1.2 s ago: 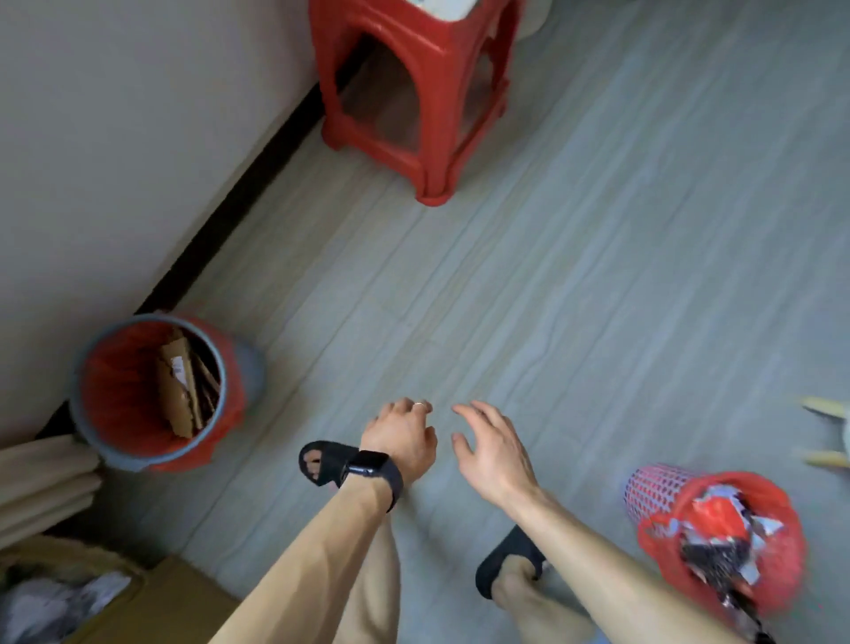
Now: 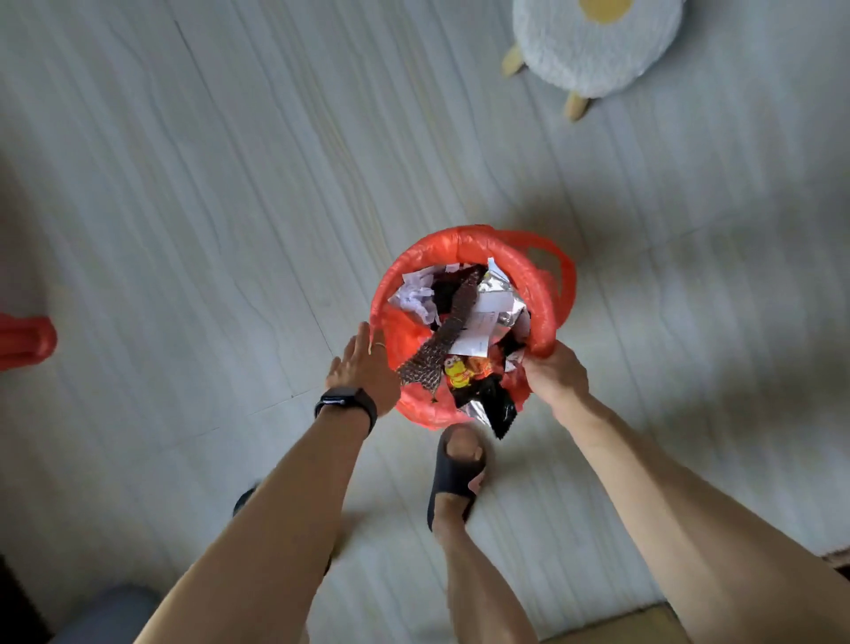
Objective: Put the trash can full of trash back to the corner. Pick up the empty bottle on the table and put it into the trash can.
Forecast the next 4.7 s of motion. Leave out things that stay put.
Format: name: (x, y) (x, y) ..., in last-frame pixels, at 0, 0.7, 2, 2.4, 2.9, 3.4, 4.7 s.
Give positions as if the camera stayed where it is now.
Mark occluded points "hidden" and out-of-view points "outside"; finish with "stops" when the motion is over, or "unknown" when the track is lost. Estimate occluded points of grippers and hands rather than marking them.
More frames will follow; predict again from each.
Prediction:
pink mesh trash can with red liner: (467, 327) hidden hidden hidden hidden outside hidden

